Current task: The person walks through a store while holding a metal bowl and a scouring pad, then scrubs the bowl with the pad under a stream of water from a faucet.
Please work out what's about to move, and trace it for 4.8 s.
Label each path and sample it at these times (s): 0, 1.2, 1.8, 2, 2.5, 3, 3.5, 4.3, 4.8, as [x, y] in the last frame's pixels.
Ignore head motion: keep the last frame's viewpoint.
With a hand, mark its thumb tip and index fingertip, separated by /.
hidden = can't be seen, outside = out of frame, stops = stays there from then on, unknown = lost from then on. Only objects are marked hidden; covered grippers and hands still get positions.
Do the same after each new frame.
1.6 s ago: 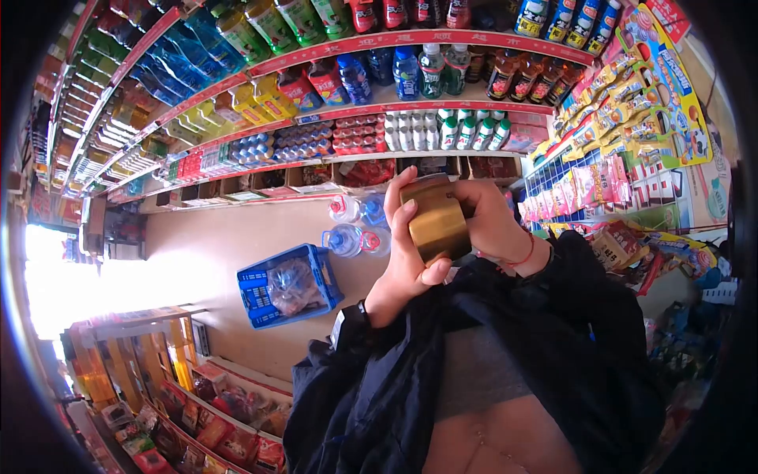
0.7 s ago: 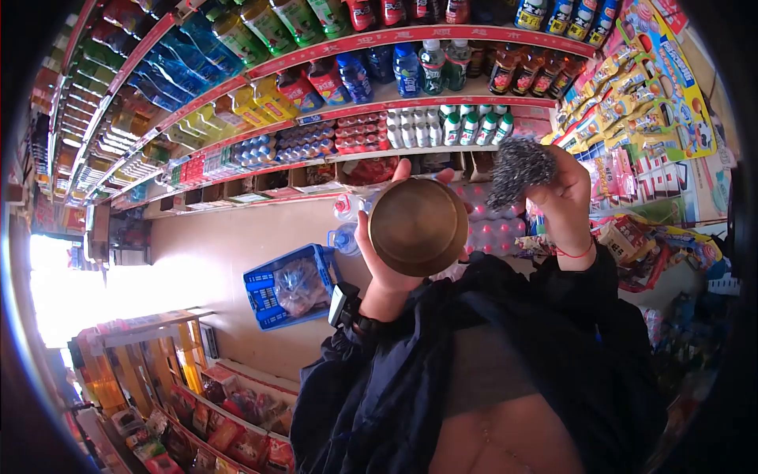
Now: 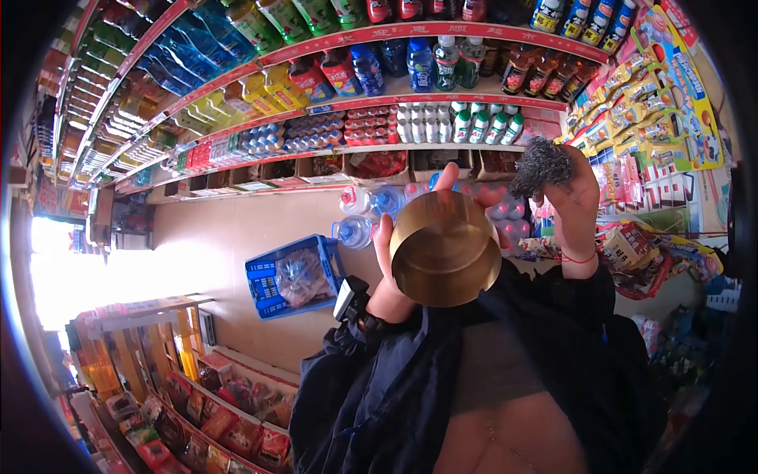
gold metal bowl: [445, 248] [479, 217] [527, 233] [541, 252] [551, 298] [577, 355] [597, 410] [656, 391] [679, 376]
steel wool scouring pad: [541, 167] [579, 219] [590, 277] [592, 308] [572, 354] hidden hidden hidden hidden
left hand: [378, 210]/[450, 161] [426, 191]/[469, 165] [506, 188]/[539, 189] [533, 205]/[553, 213] [562, 258]/[568, 276] [595, 338]/[593, 337] [613, 402]/[608, 402] [666, 381]/[658, 390] [686, 368]/[681, 374]
right hand: [543, 185]/[552, 147] [597, 208]/[572, 180] [610, 273]/[595, 242] [603, 312]/[606, 282] [572, 363]/[584, 350] [574, 373]/[582, 370] [590, 419]/[598, 418] [657, 397]/[661, 395] [678, 385]/[680, 383]

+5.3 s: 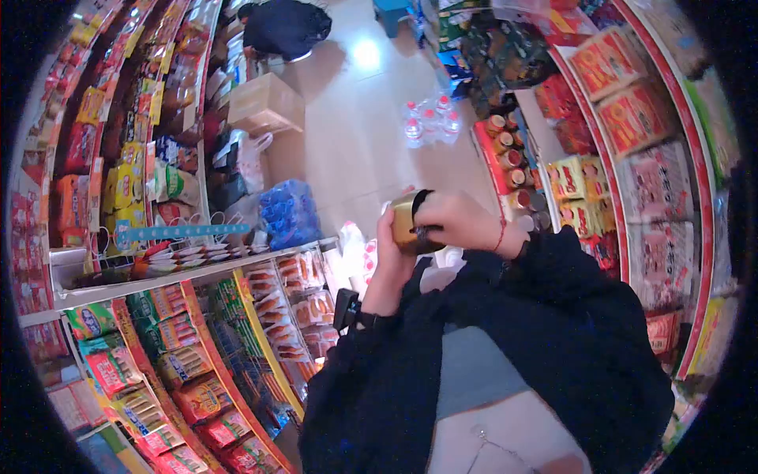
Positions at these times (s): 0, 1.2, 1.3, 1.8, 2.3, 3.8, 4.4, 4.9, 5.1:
gold metal bowl: [415, 223] [326, 9] [332, 3] outside outside outside outside outside outside
steel wool scouring pad: hidden [329, 0] outside outside outside outside hidden hidden hidden
left hand: [386, 207]/[411, 189] outside outside outside outside outside outside outside outside
right hand: [428, 234]/[420, 225] [334, 7]/[332, 3] [337, 2]/outside outside outside outside outside outside outside

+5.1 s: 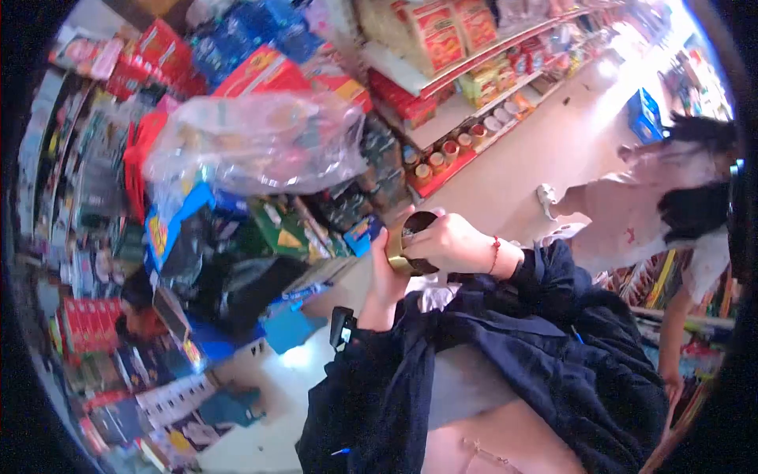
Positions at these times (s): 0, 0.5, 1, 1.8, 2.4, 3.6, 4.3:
gold metal bowl: [411, 244] [392, 321] [338, 408] [280, 469] [232, 463] outside outside
left hand: [381, 228]/[412, 210] [358, 327]/[374, 297] [320, 420]/[319, 396] outside/[267, 465] [234, 473]/[227, 462] outside outside
right hand: [430, 251]/[419, 249] [404, 319]/[391, 323] [340, 418]/[333, 423] [278, 473]/outside [226, 462]/[227, 467] outside outside

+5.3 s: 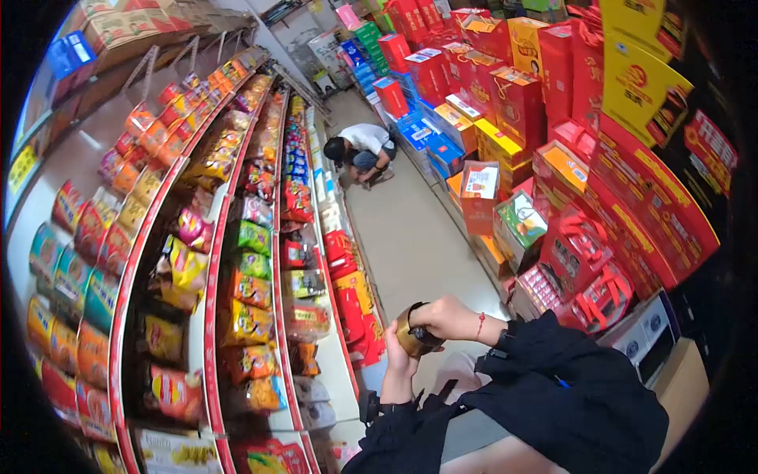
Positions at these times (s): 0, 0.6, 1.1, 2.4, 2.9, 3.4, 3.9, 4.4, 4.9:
gold metal bowl: [417, 329] [388, 166] [371, 114] [361, 85] [361, 79] [363, 72] [367, 70] [362, 66] [357, 75]
steel wool scouring pad: hidden hidden hidden [359, 78] [360, 72] [366, 69] [370, 67] hidden hidden
left hand: [390, 320]/[417, 310] [377, 155]/[396, 157] [362, 107]/[375, 108] [357, 83]/[366, 83] [359, 76]/[366, 79] [361, 70]/[366, 72] [366, 67]/[372, 70] [362, 64]/[366, 65] [356, 73]/[360, 76]
right hand: [425, 329]/[412, 327] [390, 159]/[385, 155] [374, 109]/[371, 109] [360, 78]/[358, 77] [360, 73]/[360, 72] [366, 70]/[365, 69] [369, 68]/[370, 67] [363, 62]/[363, 61] [357, 68]/[358, 67]

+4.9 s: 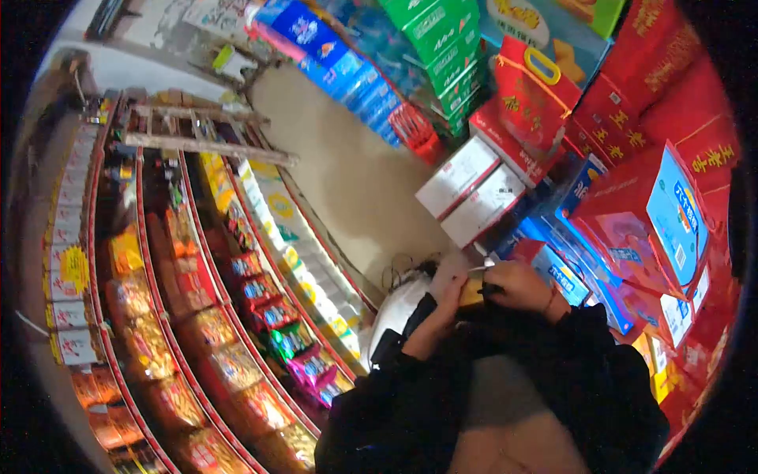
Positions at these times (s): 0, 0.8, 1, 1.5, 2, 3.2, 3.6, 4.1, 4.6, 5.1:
gold metal bowl: [475, 290] [404, 249] [356, 212] [292, 191] [253, 146] [204, 61] [201, 52] [193, 62] [190, 62] [200, 64]
left hand: [461, 271]/[480, 276] [388, 230]/[410, 234] [345, 196]/[366, 201] [283, 180]/[302, 180] [243, 143]/[257, 136] [199, 61]/[207, 56] [197, 53]/[204, 50] [187, 66]/[193, 62] [185, 66]/[190, 63] [195, 68]/[200, 65]
right hand: [492, 295]/[491, 283] [414, 250]/[410, 239] [357, 209]/[356, 201] [286, 180]/[285, 175] [242, 137]/[240, 138] [199, 58]/[197, 58] [199, 50]/[198, 49] [206, 40]/[209, 39] [214, 36]/[217, 36] [214, 46]/[216, 47]

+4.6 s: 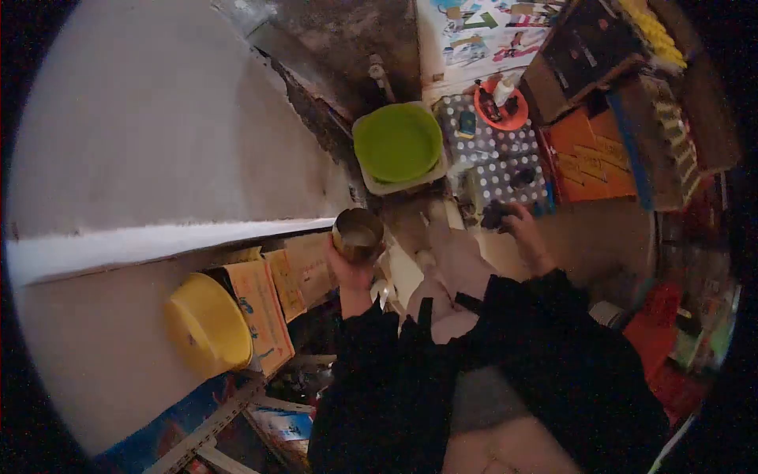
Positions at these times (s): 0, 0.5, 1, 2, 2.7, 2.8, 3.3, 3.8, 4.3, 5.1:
gold metal bowl: [356, 233] [362, 190] [363, 161] [367, 163] [356, 171] [358, 173] [364, 168] [378, 177] [408, 178] [413, 177]
steel wool scouring pad: [496, 214] [434, 148] [424, 137] [396, 134] [430, 135] [433, 135] [431, 144] [442, 128] [411, 116] [443, 116]
green plastic basin: [398, 142] [398, 142] [398, 142] [398, 142] [394, 138] [395, 138] [397, 145] [417, 144] [410, 132] [424, 125]
left hand: [326, 237]/[350, 219] [335, 194]/[351, 180] [343, 164]/[355, 155] [347, 167]/[359, 160] [338, 172]/[349, 166] [339, 174]/[350, 168] [344, 167]/[357, 161] [360, 175]/[377, 167] [392, 175]/[402, 172] [395, 173]/[407, 170]
right hand: [505, 215]/[504, 204] [429, 143]/[429, 142] [416, 138]/[419, 136] [393, 142]/[390, 138] [427, 133]/[430, 128] [431, 132]/[434, 126] [431, 139]/[436, 135] [437, 120]/[444, 118] [407, 115]/[410, 110] [440, 114]/[445, 109]

